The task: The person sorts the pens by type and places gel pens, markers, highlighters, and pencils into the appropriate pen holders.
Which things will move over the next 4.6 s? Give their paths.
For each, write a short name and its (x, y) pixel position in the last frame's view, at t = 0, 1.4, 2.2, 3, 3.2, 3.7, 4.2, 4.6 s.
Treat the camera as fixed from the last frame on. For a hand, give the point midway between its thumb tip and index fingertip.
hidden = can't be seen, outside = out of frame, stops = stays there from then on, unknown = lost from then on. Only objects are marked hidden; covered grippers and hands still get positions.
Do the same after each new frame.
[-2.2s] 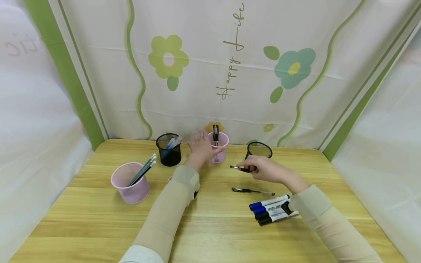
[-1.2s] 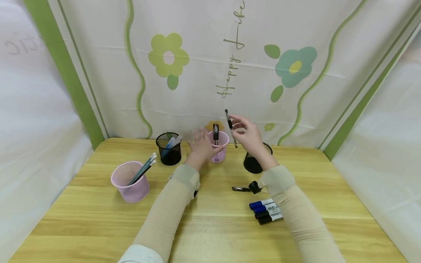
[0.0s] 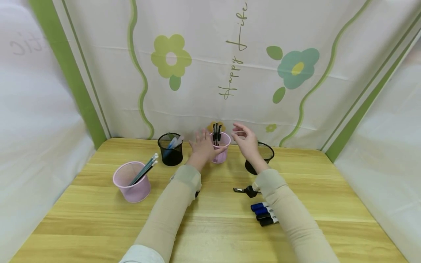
black gel pen: (245, 191) (245, 191) (245, 191) (251, 191) (251, 191) (252, 191) (251, 188) (250, 184)
right hand: (233, 128) (239, 150) (243, 177) (248, 191) (249, 192) (251, 193) (252, 189) (250, 185)

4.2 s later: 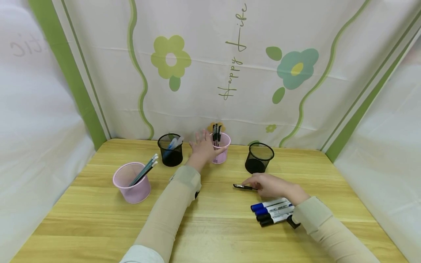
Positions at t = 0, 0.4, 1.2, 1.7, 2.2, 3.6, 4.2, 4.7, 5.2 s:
black gel pen: (251, 188) (250, 184) (246, 170) (242, 163) (235, 146) (225, 137) stops
right hand: (252, 190) (250, 185) (247, 171) (243, 162) (237, 147) (233, 131) (231, 136) (231, 138) (233, 139)

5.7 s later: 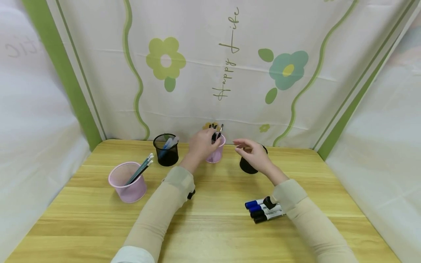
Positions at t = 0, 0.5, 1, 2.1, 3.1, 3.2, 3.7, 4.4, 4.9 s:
blue-capped white marker: (260, 202) (260, 202) (260, 202) (260, 202) (272, 196) (272, 195) (269, 192) (269, 190) (269, 187)
left hand: (219, 135) (232, 141) (245, 147) (252, 150) unknown
right hand: (235, 145) (242, 156) (251, 172) (255, 198) (259, 200) (259, 199) (260, 196) (262, 193) (264, 189)

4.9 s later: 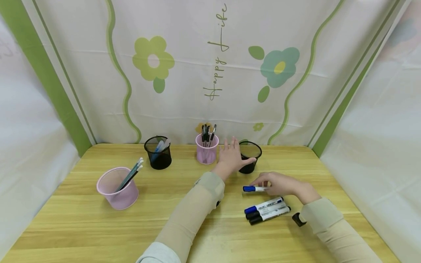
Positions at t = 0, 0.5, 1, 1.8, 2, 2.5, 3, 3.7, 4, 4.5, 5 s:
blue-capped white marker: (262, 189) (264, 183) (263, 174) (263, 152) (265, 142) (270, 135) (263, 141) (248, 150) stops
right hand: (259, 189) (261, 184) (261, 175) (263, 148) (266, 139) (271, 132) (266, 138) (264, 141) (263, 140) (258, 142) (260, 143)

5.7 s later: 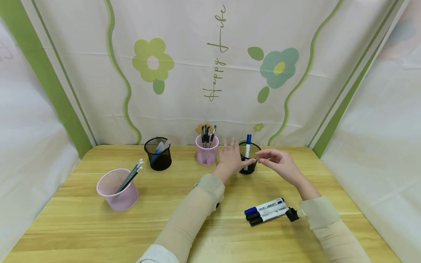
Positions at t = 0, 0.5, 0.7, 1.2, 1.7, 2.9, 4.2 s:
blue-capped white marker: (264, 206) (264, 206) (264, 206) (264, 206) (262, 208) (263, 197) (268, 173)
right hand: (260, 158) (257, 185) (258, 192) (259, 207) (259, 208) (260, 199) (268, 173)

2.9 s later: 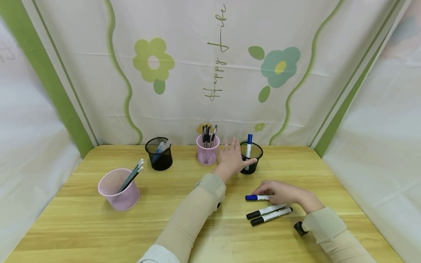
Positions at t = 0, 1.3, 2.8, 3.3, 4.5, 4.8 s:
blue-capped white marker: (264, 197) (269, 173) (270, 135) (263, 141) (245, 150) (245, 150)
right hand: (261, 199) (269, 173) (273, 133) (267, 139) (260, 141) (259, 141)

